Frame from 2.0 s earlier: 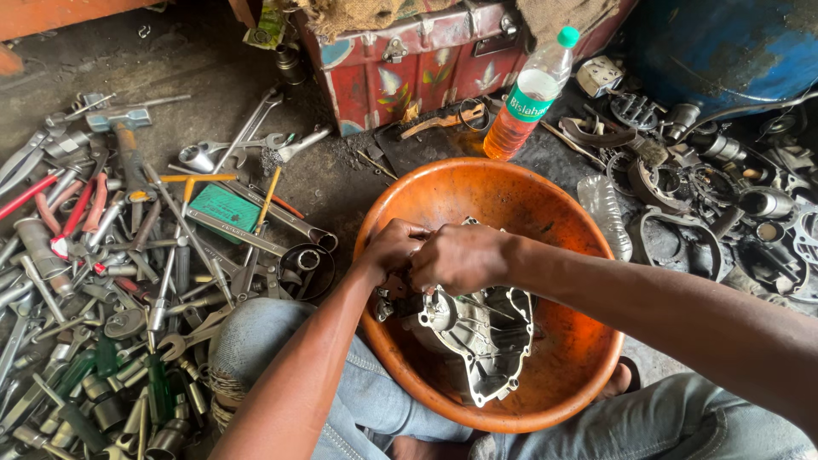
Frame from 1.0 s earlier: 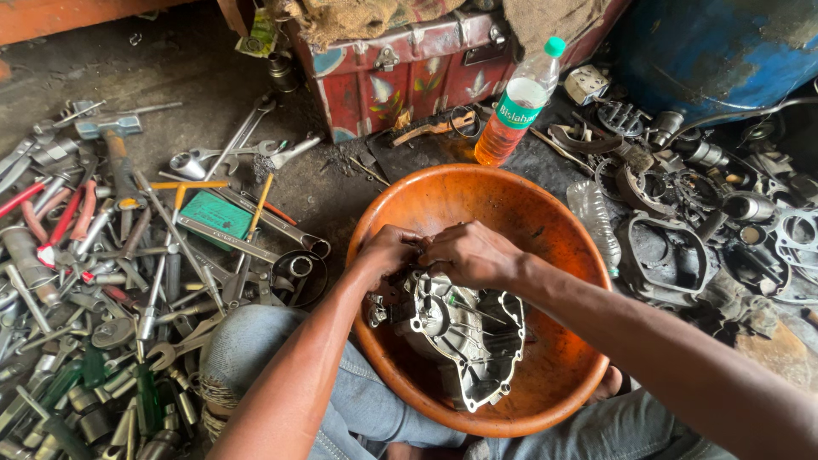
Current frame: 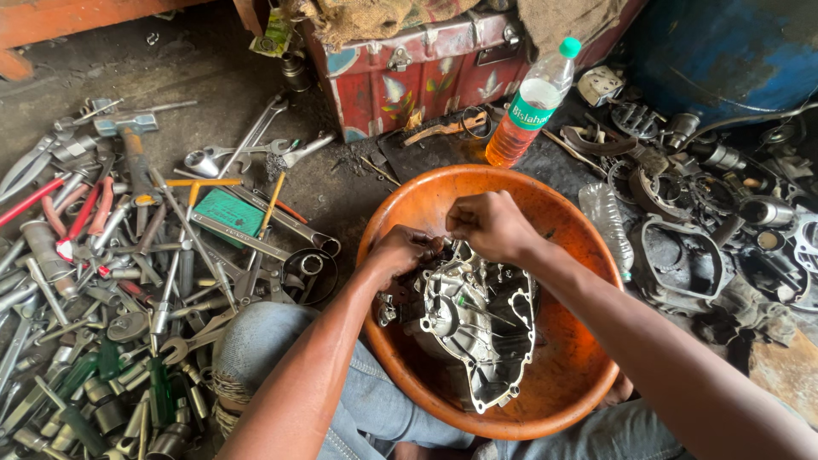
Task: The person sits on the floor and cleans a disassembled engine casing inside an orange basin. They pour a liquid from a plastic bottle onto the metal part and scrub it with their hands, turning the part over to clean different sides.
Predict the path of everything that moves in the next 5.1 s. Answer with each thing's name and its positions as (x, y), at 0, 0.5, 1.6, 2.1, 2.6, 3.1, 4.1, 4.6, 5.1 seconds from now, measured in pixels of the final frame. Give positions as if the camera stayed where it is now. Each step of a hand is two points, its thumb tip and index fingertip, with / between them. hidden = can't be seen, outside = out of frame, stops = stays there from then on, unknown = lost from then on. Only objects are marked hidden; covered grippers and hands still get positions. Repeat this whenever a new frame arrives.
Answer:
silver engine casing: (478, 322) (479, 326) (480, 327) (475, 311) (502, 305) stops
plastic bottle with green label: (530, 109) (530, 109) (530, 109) (530, 109) (530, 109) (530, 109) (575, 120) (654, 197) (658, 207)
clear ribbed plastic bottle without label: (606, 227) (606, 227) (606, 227) (606, 227) (610, 222) (628, 158) (565, 128) (652, 230) (670, 233)
green bottle cap: (570, 47) (570, 47) (570, 47) (570, 47) (570, 47) (570, 47) (636, 63) (716, 143) hidden
left hand: (436, 251)/(423, 260) (435, 250)/(432, 244) (441, 249)/(433, 244) (434, 244)/(434, 246) (480, 209)/(488, 184) (593, 210)/(569, 114) (606, 90)/(586, 94) (711, 220)/(705, 199) (711, 230)/(720, 182)
right hand: (458, 234)/(450, 231) (441, 302)/(437, 300) (431, 300)/(437, 286) (511, 247)/(499, 244) (605, 264)/(648, 259) (609, 152)/(629, 131) (623, 67)/(644, 53) (693, 143)/(721, 147) (719, 147)/(758, 177)

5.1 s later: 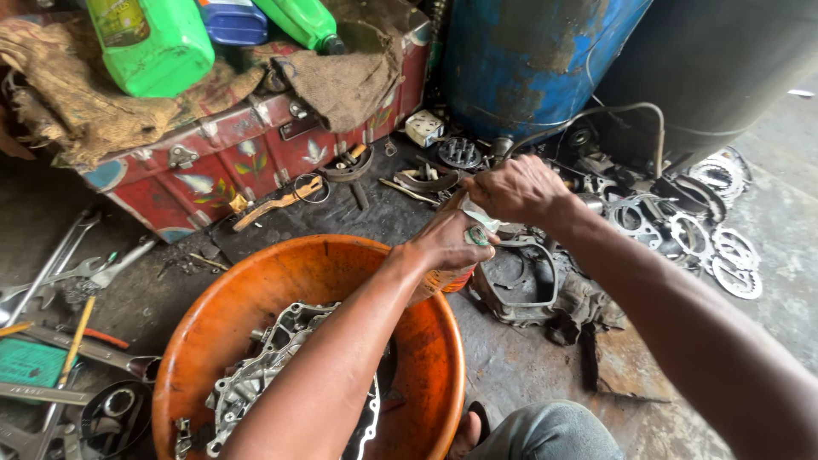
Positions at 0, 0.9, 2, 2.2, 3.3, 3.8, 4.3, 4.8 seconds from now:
plastic bottle with green label: (470, 236) (473, 230) (479, 211) (477, 210) (486, 199) (487, 195) (484, 189) (488, 181)
clear ribbed plastic bottle without label: (445, 271) (435, 278) (346, 288) (335, 291) (328, 294) (327, 295) (327, 296) (321, 300)
left hand: (489, 255)/(489, 208) (484, 259)/(485, 245) (400, 241)/(393, 233) (390, 247)/(385, 239) (385, 251)/(376, 247) (385, 254)/(376, 253) (382, 252)/(373, 255) (377, 250)/(368, 255)
right hand: (463, 183)/(504, 201) (500, 264)/(511, 258) (451, 252)/(442, 184) (440, 253)/(432, 185) (457, 239)/(422, 181) (456, 236)/(423, 186) (454, 229)/(417, 179) (454, 226)/(420, 177)

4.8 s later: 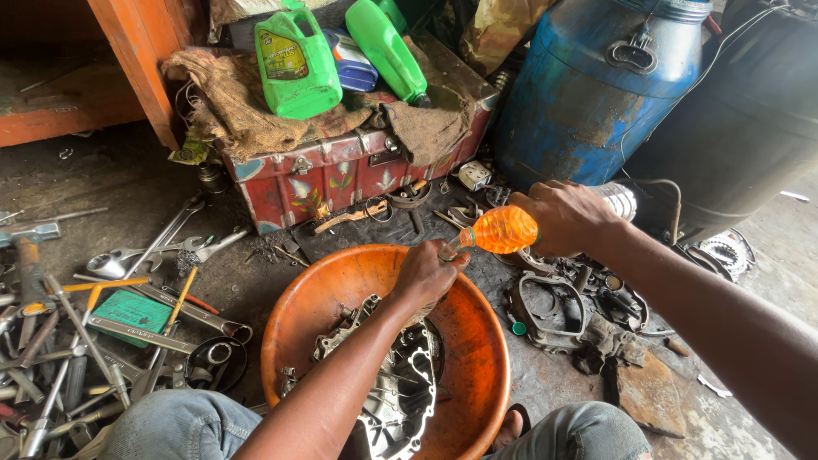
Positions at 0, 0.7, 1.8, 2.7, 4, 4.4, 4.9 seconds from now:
plastic bottle with green label: (550, 218) (552, 214) (550, 212) (540, 219) (513, 265) stops
clear ribbed plastic bottle without label: (428, 287) (425, 291) (422, 292) (426, 289) (433, 283) (449, 282) (480, 286)
green bottle cap: (518, 328) (518, 328) (518, 328) (518, 328) hidden hidden (554, 214)
left hand: (467, 258)/(454, 263) (463, 258)/(449, 262) (462, 258)/(450, 266) (466, 254)/(448, 266) (461, 244)/(453, 251) (482, 246)/(472, 254) (526, 262)/(503, 222)
right hand: (537, 243)/(514, 205) (546, 238)/(514, 196) (542, 238)/(513, 194) (529, 248)/(501, 200) (521, 337)/(514, 328) (519, 334)/(515, 332) (546, 221)/(549, 211)

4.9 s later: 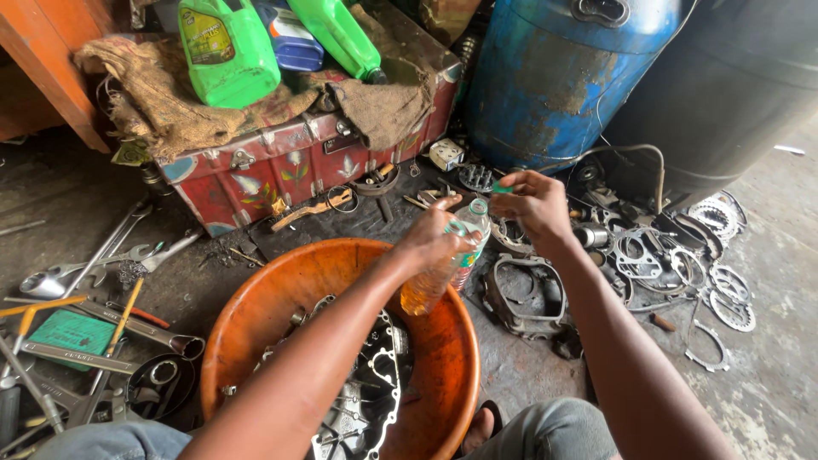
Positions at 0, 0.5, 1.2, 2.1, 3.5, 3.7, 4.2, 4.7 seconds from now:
orange basin: (340, 360) (340, 360) (340, 360) (340, 360) (338, 365) (338, 372) (338, 369) (303, 332)
clear ribbed plastic bottle without label: (431, 272) (433, 277) (434, 284) (431, 279) (357, 245) (357, 245) (345, 253) (340, 231)
green bottle cap: (501, 189) (483, 199) (478, 208) stops
left hand: (477, 244)/(455, 201) (459, 251)/(452, 248) (470, 259)/(472, 239) (468, 244)/(453, 246) (376, 211)/(373, 207) (377, 212)/(376, 207) (365, 218)/(362, 213) (356, 191)/(356, 188)
right hand: (498, 197)/(503, 185) (480, 206)/(478, 192) (468, 208)/(476, 205) (466, 207)/(485, 199) (431, 297)/(432, 303) (431, 299)/(431, 308) (455, 289)/(440, 315) (400, 282)/(403, 292)

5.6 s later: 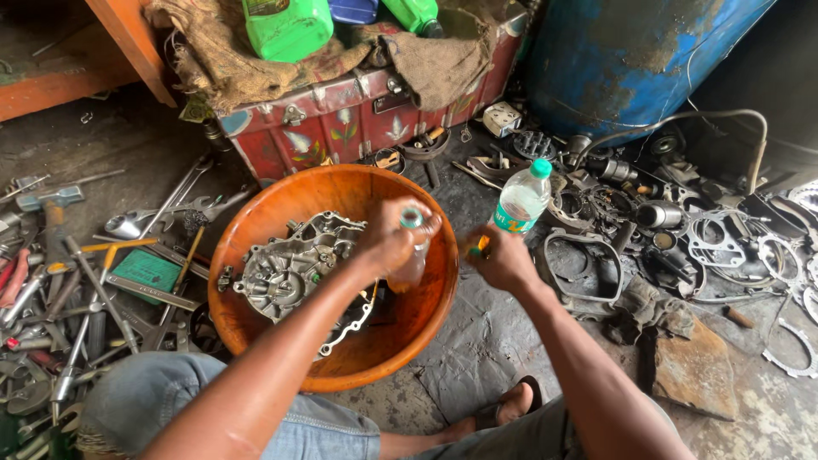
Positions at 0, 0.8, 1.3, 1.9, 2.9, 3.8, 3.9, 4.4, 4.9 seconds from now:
clear ribbed plastic bottle without label: (408, 253) (411, 259) (417, 260) (412, 235) (419, 208) (436, 204) (431, 210) stops
green bottle cap: (476, 252) (416, 240) (422, 239) (401, 204) (350, 235) (374, 229) (371, 237) (360, 239) (363, 238)
left hand: (441, 221)/(434, 221) (439, 263)/(436, 245) (433, 265)/(425, 254) (428, 216)/(425, 196) (339, 219)/(360, 233) (376, 242)/(380, 244) (371, 238)/(375, 241) (354, 210)/(368, 226) (398, 229)/(395, 244)
right hand: (471, 255)/(473, 242) (420, 250)/(408, 231) (405, 241)/(432, 237) (449, 224)/(429, 248) (401, 212)/(415, 186) (433, 184)/(458, 180) (428, 186)/(454, 182) (425, 185)/(450, 180) (427, 187)/(451, 176)

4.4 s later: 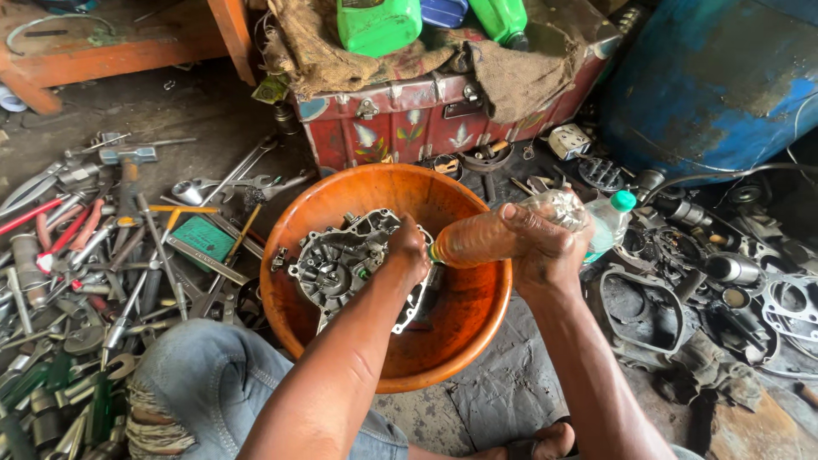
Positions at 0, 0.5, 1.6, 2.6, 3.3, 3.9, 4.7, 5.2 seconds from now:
clear ribbed plastic bottle without label: (507, 231) (510, 229) (496, 236) (468, 227) (78, 204) (75, 297) (131, 245) (183, 197)
green bottle cap: (435, 252) (438, 251) (423, 262) (420, 198) (59, 126) hidden hidden hidden
pliers with pink handles: (67, 230) (67, 230) (67, 230) (67, 230) (67, 230) (67, 230) (63, 228) (225, 53)
left hand: (413, 214)/(425, 233) (456, 240)/(450, 256) (406, 226)/(414, 230) (422, 219)/(426, 198) (94, 135)/(88, 144) (79, 252)/(68, 250) (74, 248)/(70, 244) (221, 104)/(217, 120)
right hand: (513, 206)/(540, 204) (516, 208)/(542, 200) (502, 222)/(527, 210) (527, 222)/(492, 232) (246, 190)/(256, 186) (199, 219)/(206, 206) (221, 226)/(228, 213) (280, 145)/(275, 169)

